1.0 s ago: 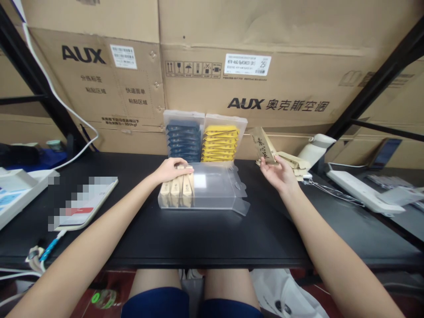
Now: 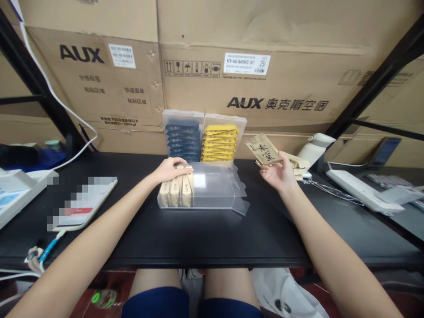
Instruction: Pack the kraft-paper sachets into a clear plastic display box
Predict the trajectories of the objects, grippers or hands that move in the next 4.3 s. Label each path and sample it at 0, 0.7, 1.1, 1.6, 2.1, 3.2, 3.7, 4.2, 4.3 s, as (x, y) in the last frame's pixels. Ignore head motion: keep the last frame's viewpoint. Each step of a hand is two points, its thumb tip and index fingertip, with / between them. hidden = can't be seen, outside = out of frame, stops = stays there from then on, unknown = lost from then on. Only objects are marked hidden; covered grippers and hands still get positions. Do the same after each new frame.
clear plastic display box: (201, 187) (200, 187) (200, 187) (201, 187) (201, 186) (207, 193) stops
kraft-paper sachet: (264, 150) (251, 161) (250, 162) (250, 170) (251, 181) (221, 182) (218, 189) (213, 194) (213, 194)
left hand: (192, 170)/(188, 166) (192, 170)/(188, 166) (192, 170)/(188, 166) (192, 169)/(187, 166) (192, 169)/(186, 167) (198, 172)/(194, 170) (201, 175)/(197, 171) stops
right hand: (276, 151)/(267, 153) (256, 170)/(255, 159) (258, 167)/(261, 163) (258, 173)/(251, 162) (255, 179)/(254, 177) (231, 193)/(218, 175) (228, 205)/(212, 184) (221, 213)/(206, 188) (221, 214)/(206, 188)

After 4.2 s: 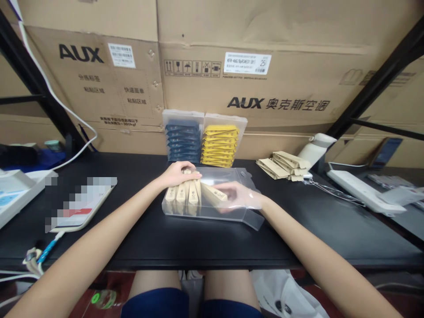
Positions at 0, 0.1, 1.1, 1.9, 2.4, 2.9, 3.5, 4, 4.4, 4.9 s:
kraft-paper sachet: (213, 194) (213, 194) (204, 193) stops
right hand: (221, 214)/(206, 189) (221, 215)/(206, 189) (219, 208)/(204, 190) (223, 206)/(206, 191) (224, 205)/(207, 191) (224, 205)/(207, 191) (224, 203)/(208, 188) (243, 181)/(235, 179) (277, 156)/(279, 153) (273, 166)/(279, 159)

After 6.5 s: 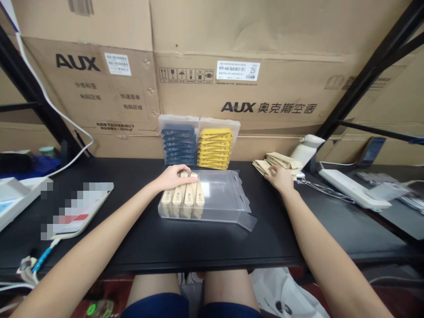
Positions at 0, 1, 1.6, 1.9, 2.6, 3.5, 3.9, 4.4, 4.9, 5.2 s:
kraft-paper sachet: (265, 167) (264, 166) (262, 166) (256, 159) (256, 180) (231, 184) (219, 177) (219, 181) (217, 185) (216, 187)
right hand: (265, 175)/(268, 170) (264, 173)/(268, 168) (262, 173)/(266, 166) (266, 158)/(266, 163) (252, 167)/(255, 172) (244, 181)/(238, 178) (229, 179)/(225, 175) (226, 189)/(227, 186) (224, 196)/(225, 190) (225, 197)/(224, 191)

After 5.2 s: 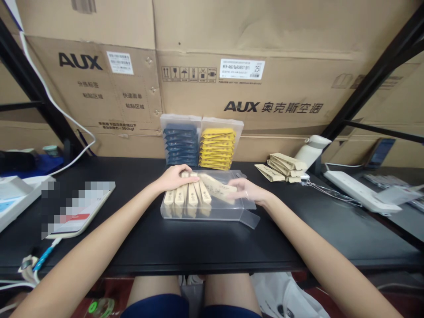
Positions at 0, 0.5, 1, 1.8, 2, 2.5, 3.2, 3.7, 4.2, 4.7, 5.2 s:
clear plastic display box: (206, 196) (206, 196) (206, 197) (209, 197) (208, 197) (213, 203) stops
kraft-paper sachet: (218, 188) (215, 189) (214, 189) (205, 186) (204, 186) (208, 191) stops
left hand: (197, 178)/(193, 174) (198, 179)/(193, 174) (198, 178)/(193, 173) (199, 179)/(194, 174) (199, 179)/(194, 175) (204, 183)/(198, 177) (205, 183)/(198, 178) (204, 181)/(199, 176) (205, 183)/(205, 184) stops
right hand: (227, 199)/(226, 192) (228, 202)/(220, 192) (229, 203)/(218, 191) (220, 205)/(207, 190) (213, 201)/(206, 190) (210, 204)/(210, 191) (211, 199)/(208, 181) (212, 198)/(214, 194) (212, 197)/(210, 188) (211, 198)/(210, 190) (212, 199)/(210, 185)

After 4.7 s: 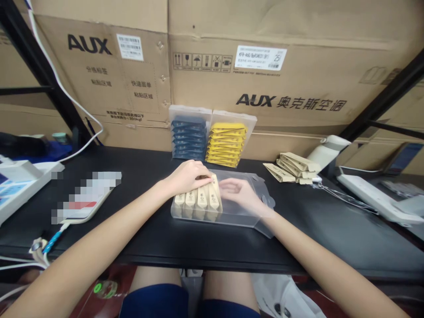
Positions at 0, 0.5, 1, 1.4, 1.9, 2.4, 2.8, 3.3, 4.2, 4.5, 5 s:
clear plastic display box: (220, 201) (220, 201) (219, 200) (219, 200) (219, 200) (218, 199) (218, 199) (218, 200) (211, 190) stops
kraft-paper sachet: (278, 173) (278, 173) (278, 173) (278, 173) (278, 173) (278, 173) (278, 173) (278, 173) (278, 173) (274, 170) (269, 172)
left hand: (212, 180)/(214, 179) (213, 180)/(213, 179) (213, 180)/(213, 180) (212, 180)/(211, 168) (212, 179)/(210, 170) (212, 179)/(210, 170) (212, 179)/(211, 171) (211, 179)/(210, 171) (203, 172)/(201, 165) stops
right hand: (218, 195)/(217, 186) (219, 196)/(217, 182) (217, 196)/(210, 183) (219, 195)/(214, 183) (219, 192)/(216, 185) (220, 192)/(215, 183) (220, 192)/(214, 183) (223, 191)/(216, 184) (252, 169)/(249, 168) (272, 171)/(270, 168) (266, 175)/(270, 168)

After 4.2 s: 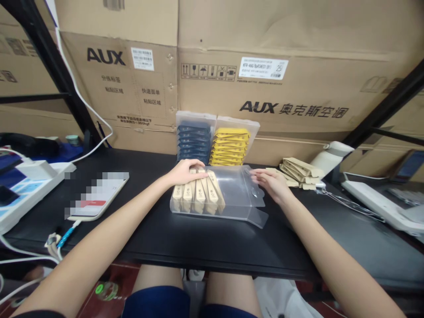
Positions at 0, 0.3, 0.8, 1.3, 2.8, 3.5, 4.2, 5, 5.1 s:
kraft-paper sachet: (282, 177) (278, 175) (272, 176) (278, 169) (260, 183) (245, 176) (235, 189) (231, 193) (230, 193)
left hand: (208, 175)/(206, 168) (208, 175)/(206, 168) (208, 176)/(206, 169) (208, 176)/(206, 168) (205, 173)/(203, 166) (205, 173)/(203, 167) (198, 164)/(202, 165) stops
right hand: (256, 174)/(252, 172) (275, 175)/(273, 172) (269, 180)/(274, 173) (284, 165)/(276, 165) (267, 183)/(269, 183) (252, 174)/(250, 175) (248, 200)/(240, 190) (239, 206)/(227, 193) (237, 207)/(225, 192)

